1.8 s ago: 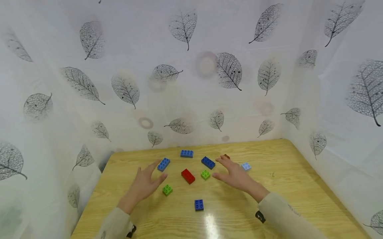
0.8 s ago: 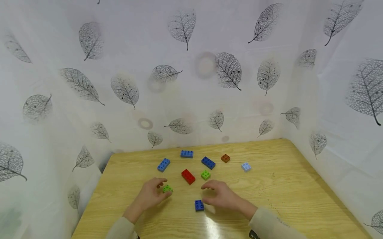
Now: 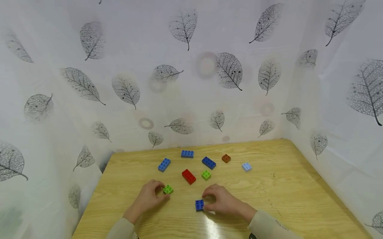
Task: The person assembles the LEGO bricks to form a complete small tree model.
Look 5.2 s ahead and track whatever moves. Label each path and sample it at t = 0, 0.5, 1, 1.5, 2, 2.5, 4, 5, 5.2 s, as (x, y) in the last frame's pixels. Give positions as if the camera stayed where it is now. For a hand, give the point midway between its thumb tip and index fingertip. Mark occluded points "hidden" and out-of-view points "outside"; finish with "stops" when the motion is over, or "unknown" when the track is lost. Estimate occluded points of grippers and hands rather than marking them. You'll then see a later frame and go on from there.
lime green square brick: (168, 190) (168, 189) (175, 189) (182, 190) (191, 195) (196, 198) (200, 201) stops
left hand: (167, 193) (166, 193) (173, 191) (182, 192) (191, 196) (196, 201) (199, 204) stops

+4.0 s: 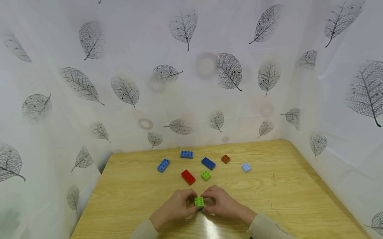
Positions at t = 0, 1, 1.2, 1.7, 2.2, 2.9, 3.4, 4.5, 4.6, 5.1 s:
lime green square brick: (206, 176) (206, 176) (206, 176) (206, 176) (206, 176) (206, 176) (205, 175) (203, 178) (202, 179) (201, 188)
right hand: (200, 205) (200, 206) (200, 206) (200, 206) (202, 204) (206, 178) (206, 177) (204, 180) (203, 181) (203, 190)

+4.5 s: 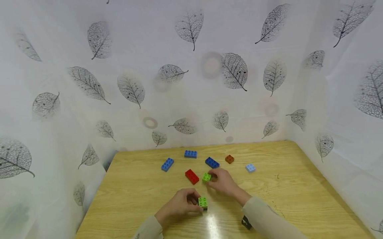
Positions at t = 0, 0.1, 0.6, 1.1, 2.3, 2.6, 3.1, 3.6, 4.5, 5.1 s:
lime green square brick: (206, 177) (206, 179) (205, 188) (206, 194) (203, 200) stops
left hand: (201, 205) (201, 205) (201, 204) (201, 204) (201, 205) (201, 205) (201, 206) (201, 206) (190, 176) (194, 177)
right hand: (207, 180) (207, 181) (207, 189) (206, 196) (204, 204) stops

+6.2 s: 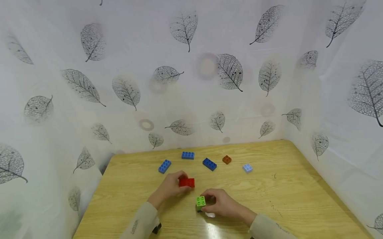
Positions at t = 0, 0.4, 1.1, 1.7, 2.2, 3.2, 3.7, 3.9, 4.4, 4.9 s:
red rectangular brick: (187, 183) (185, 185) (189, 193) (191, 198) stops
left hand: (189, 184) (190, 186) (194, 195) (197, 200) (196, 204) (195, 204) (199, 200) stops
right hand: (200, 204) (200, 205) (200, 205) (200, 205) (200, 205) (199, 206) (200, 205) (200, 204) (211, 171) (211, 165)

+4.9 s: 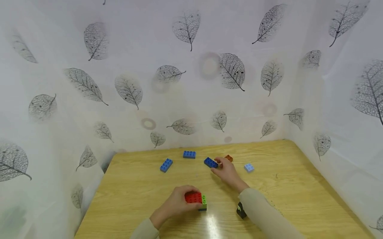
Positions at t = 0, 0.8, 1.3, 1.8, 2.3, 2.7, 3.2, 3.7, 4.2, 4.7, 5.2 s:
dark blue rectangular brick: (211, 163) (212, 164) (213, 166) (213, 172) (214, 181) (214, 189) (211, 196) stops
right hand: (213, 164) (213, 166) (214, 168) (214, 174) (215, 183) (215, 191) (213, 198) (212, 200) (209, 200) stops

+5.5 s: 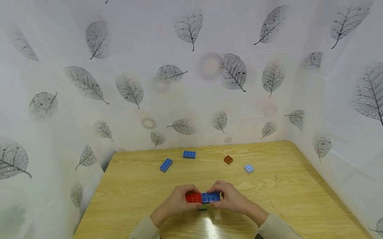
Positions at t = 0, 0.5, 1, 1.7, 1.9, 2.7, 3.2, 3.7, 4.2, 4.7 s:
medium blue rectangular brick: (166, 165) (166, 165) (166, 165) (166, 165) (167, 165) (167, 164) (173, 166) (187, 177) (196, 190) (199, 195)
left hand: (202, 201) (203, 200) (181, 177) (165, 168) (164, 167) (164, 168) (170, 170) (183, 181) (192, 194) (194, 198)

